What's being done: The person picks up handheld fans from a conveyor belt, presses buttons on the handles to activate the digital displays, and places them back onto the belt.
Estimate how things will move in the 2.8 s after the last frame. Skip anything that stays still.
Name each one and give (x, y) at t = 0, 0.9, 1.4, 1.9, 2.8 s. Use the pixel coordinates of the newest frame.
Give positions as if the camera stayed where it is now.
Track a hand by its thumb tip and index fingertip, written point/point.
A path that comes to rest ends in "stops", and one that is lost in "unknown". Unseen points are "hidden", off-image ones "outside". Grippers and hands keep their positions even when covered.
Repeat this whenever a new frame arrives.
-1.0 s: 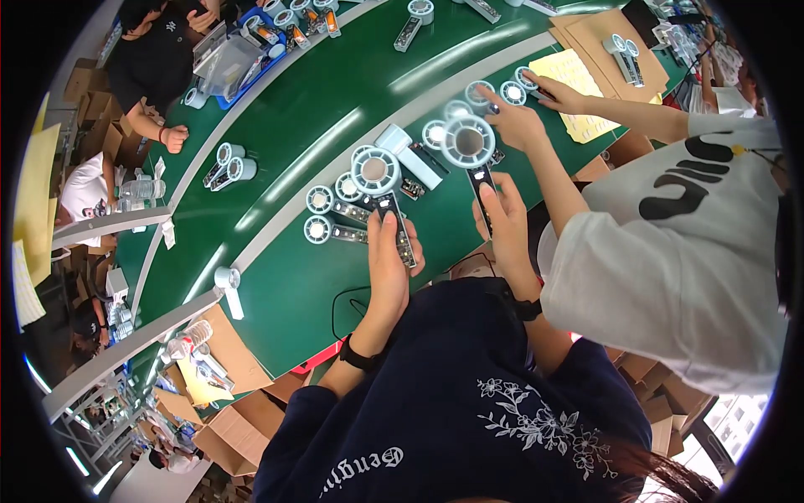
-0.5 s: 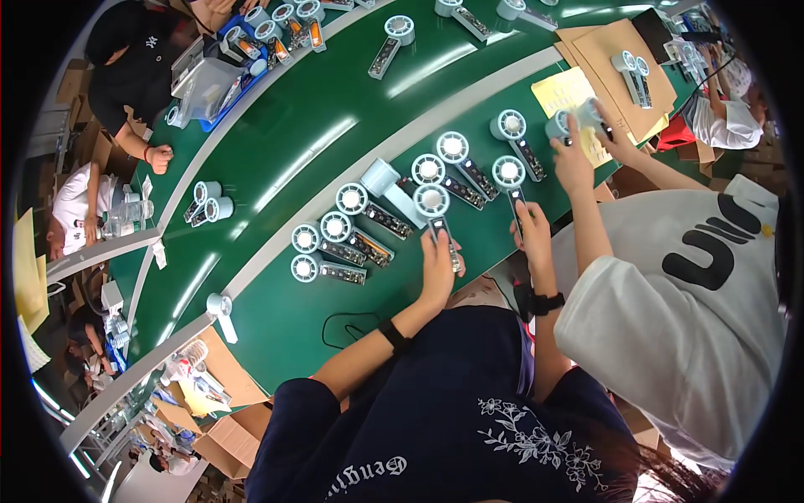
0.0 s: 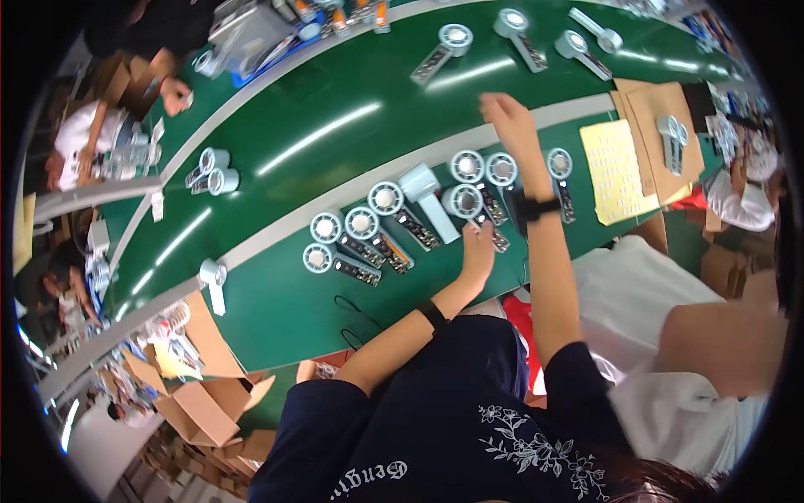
light blue handheld fan: (475, 214) (471, 238) (469, 257) stops
light blue handheld fan: (445, 50) (461, 163) (415, 261) (372, 281) (387, 298)
light blue handheld fan: (215, 282) (238, 262) (254, 311) (245, 326) (227, 374)
left hand: (485, 221)/(488, 227) (259, 270)/(242, 262) (280, 298)/(289, 283) (266, 306)/(273, 291) (274, 315)/(293, 286)
right hand: (486, 97)/(487, 102) (475, 184)/(469, 184) (429, 271)/(425, 270) (388, 291)/(386, 287) (408, 329)/(396, 297)

